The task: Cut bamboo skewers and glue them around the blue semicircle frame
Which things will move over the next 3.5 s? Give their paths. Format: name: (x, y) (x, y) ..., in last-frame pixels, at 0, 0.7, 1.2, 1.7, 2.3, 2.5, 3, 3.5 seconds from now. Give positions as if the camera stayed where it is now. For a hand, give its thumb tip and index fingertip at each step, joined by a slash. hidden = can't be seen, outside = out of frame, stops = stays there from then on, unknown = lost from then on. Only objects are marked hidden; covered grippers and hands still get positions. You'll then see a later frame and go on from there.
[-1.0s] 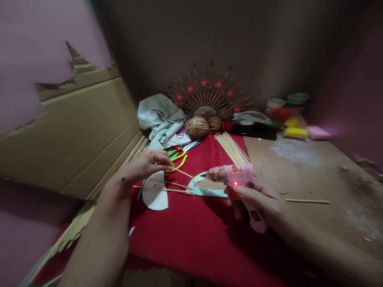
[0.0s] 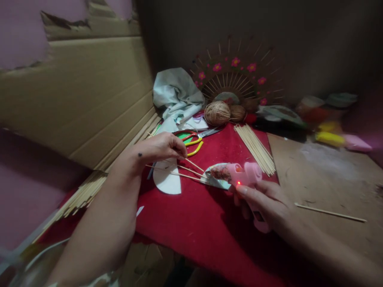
pink hot glue gun: (247, 183) (247, 185) (249, 187) (250, 187) (249, 188) (252, 190) (248, 188) (252, 189)
right hand: (234, 183)/(236, 204) (235, 185)/(241, 207) (236, 189)/(250, 213) (236, 190)/(245, 212) (236, 191)/(253, 215) (239, 195)/(256, 215) (236, 192)/(245, 213) (237, 193)/(249, 213)

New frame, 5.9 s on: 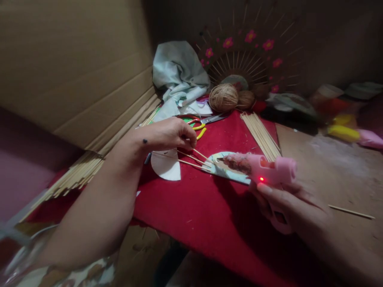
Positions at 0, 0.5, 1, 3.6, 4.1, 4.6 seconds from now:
pink hot glue gun: hidden (270, 181) hidden (281, 180) (346, 166) outside
left hand: (193, 150)/(191, 152) (192, 150)/(191, 153) (192, 148)/(193, 153) (198, 115)/(193, 116) (186, 104)/(186, 108) unknown

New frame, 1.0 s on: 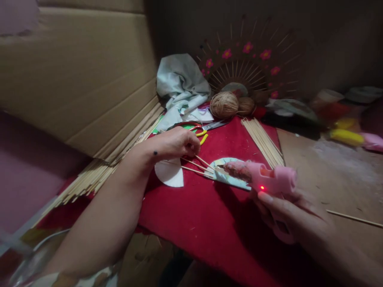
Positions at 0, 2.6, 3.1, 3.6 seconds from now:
pink hot glue gun: hidden (283, 186) (347, 173) outside
left hand: (194, 154)/(195, 159) (200, 123)/(195, 125) (188, 113)/(189, 116) unknown

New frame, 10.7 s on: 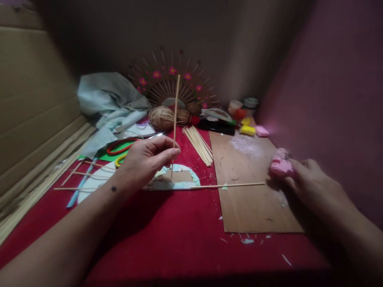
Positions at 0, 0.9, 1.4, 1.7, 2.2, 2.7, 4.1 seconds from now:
bamboo skewer: (175, 124) (236, 175) (234, 174) (231, 177) (231, 180) stops
left hand: (181, 151)/(179, 154) (195, 178)/(193, 185) (184, 164)/(183, 161) (184, 166)/(184, 165) (186, 168)/(186, 168) (190, 177)/(189, 178) (194, 180)/(189, 185)

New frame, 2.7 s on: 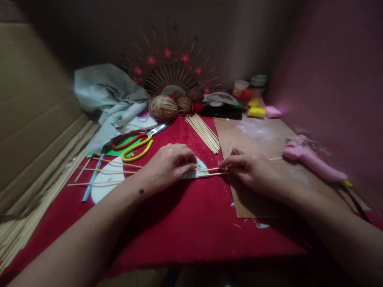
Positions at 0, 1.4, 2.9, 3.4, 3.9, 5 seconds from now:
left hand: (196, 165)/(196, 167) (201, 168)/(196, 173) (200, 171)/(193, 177) (198, 170)/(192, 173) (197, 171)/(189, 174) (195, 171)/(193, 173)
right hand: (227, 168)/(218, 171) (229, 165)/(221, 167) (227, 166)/(219, 168) (223, 172)/(212, 171) (223, 173)/(211, 172) (222, 175)/(210, 176)

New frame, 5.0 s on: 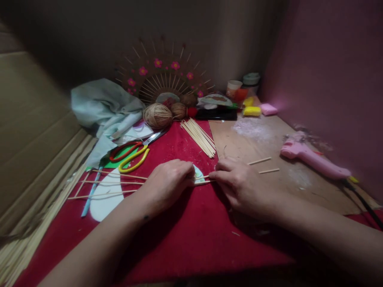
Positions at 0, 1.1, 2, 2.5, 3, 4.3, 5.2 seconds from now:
left hand: (191, 178)/(189, 180) (192, 179)/(192, 180) (166, 146)/(168, 151) (187, 137)/(191, 139) (197, 143)/(194, 146) (194, 126)/(196, 130) (192, 120)/(195, 122)
right hand: (218, 180)/(206, 182) (219, 181)/(208, 183) (252, 147)/(241, 141) (251, 147)/(240, 139) (248, 149)/(236, 144) (244, 153)/(233, 148) (243, 154)/(231, 151)

